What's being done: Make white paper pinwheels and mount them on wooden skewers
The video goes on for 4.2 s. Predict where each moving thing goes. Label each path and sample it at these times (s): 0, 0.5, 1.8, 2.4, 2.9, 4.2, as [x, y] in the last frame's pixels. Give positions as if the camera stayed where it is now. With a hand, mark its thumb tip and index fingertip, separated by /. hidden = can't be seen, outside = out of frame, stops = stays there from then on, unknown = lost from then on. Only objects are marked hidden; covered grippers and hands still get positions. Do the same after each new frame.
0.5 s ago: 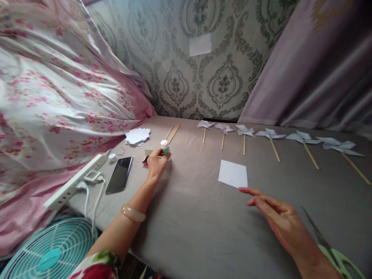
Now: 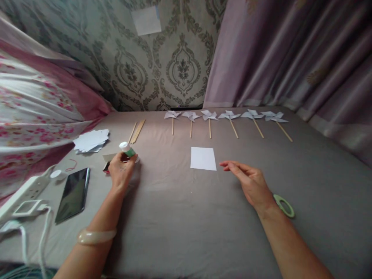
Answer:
white paper square for a pinwheel: [203, 158] [203, 158] [203, 157] [207, 165] stops
left hand: [135, 156]/[132, 155] [147, 167]/[141, 167] [208, 171]/[203, 164] [204, 177]/[206, 177] [206, 176]/[206, 177] [206, 172]/[205, 176]
right hand: [228, 164]/[222, 167] [227, 162]/[222, 168] [211, 169]/[208, 171] [214, 179]/[214, 179] [212, 175]/[212, 181] [216, 176]/[207, 171]

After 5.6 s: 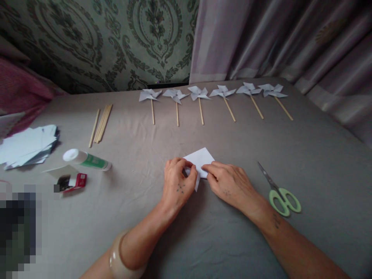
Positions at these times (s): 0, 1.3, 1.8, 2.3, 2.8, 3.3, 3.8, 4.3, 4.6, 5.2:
white paper square for a pinwheel: [199, 164] [211, 163] [215, 165] [211, 163] [209, 160] [209, 159] [207, 160] [205, 159] stops
left hand: [193, 167]/[195, 170] [211, 191]/[209, 195] [221, 195]/[228, 186] [210, 185]/[215, 182] [203, 176]/[209, 173] [204, 179]/[208, 177] stops
right hand: [212, 173]/[202, 173] [220, 166]/[213, 164] [235, 174]/[230, 167] [228, 181]/[219, 176] [216, 180]/[213, 173] [214, 178]/[209, 179] [215, 167]/[210, 166] [212, 165]/[208, 166] [211, 165]/[206, 166] [212, 166]/[205, 164]

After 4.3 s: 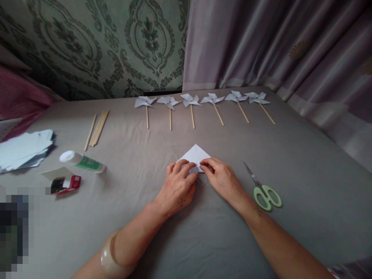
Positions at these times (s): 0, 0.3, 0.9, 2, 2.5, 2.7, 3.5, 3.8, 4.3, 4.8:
white paper square for a pinwheel: [195, 160] [195, 161] [194, 160] [195, 158] [195, 159] [195, 158] [198, 162] [198, 163] [197, 167] [197, 168]
left hand: [193, 181]/[197, 180] [194, 181]/[197, 179] [193, 181]/[197, 179] [201, 178]/[201, 171] [203, 180]/[200, 172] [204, 180]/[201, 172] [202, 179]/[201, 174] [200, 177]/[199, 173] [192, 179]/[199, 174] [201, 186]/[196, 182]
right hand: [202, 166]/[198, 167] [201, 166]/[197, 167] [201, 167]/[195, 165] [205, 165]/[196, 165] [207, 165]/[197, 163] [204, 167]/[197, 167] [217, 154]/[211, 152] [213, 160]/[210, 159] [210, 171]/[209, 172] [208, 176]/[205, 179]

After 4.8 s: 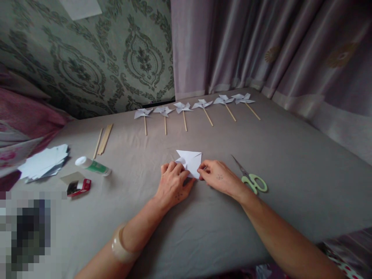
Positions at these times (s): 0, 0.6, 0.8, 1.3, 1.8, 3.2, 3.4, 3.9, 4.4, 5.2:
left hand: [194, 179]/[189, 177] [185, 179]/[189, 175] [185, 179]/[189, 175] [186, 180]/[192, 176] [187, 180]/[191, 177] [188, 175]/[191, 169] stops
right hand: [199, 170]/[197, 173] [200, 173]/[196, 171] [198, 177]/[194, 174] [196, 176]/[193, 177] [196, 170]/[194, 174] [193, 163]/[191, 164] [192, 163]/[190, 164] stops

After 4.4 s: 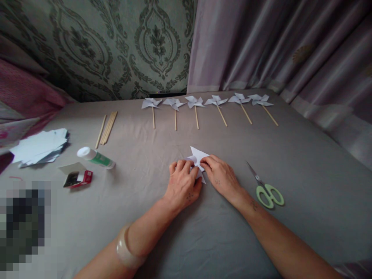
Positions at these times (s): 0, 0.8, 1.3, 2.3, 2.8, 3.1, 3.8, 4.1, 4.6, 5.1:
left hand: [199, 178]/[200, 171] [199, 178]/[201, 171] [200, 177]/[201, 172] [199, 178]/[202, 170] [207, 179]/[202, 171] stops
right hand: [202, 164]/[200, 165] [202, 164]/[198, 165] [202, 164]/[197, 165] [206, 167]/[198, 168] [205, 164]/[196, 166] [215, 154]/[208, 152] [215, 156]/[213, 157] [213, 154]/[211, 156] [213, 159]/[203, 158] [205, 157]/[200, 161]

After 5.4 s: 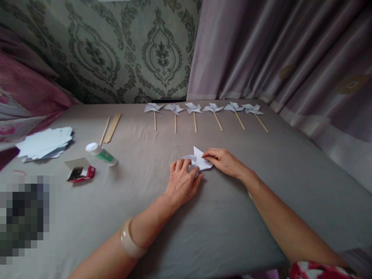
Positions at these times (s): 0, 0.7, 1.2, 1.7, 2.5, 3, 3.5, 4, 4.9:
right hand: [206, 158]/[201, 159] [209, 171]/[206, 168] [208, 165]/[202, 165] [205, 165]/[202, 163] [206, 163]/[204, 158] stops

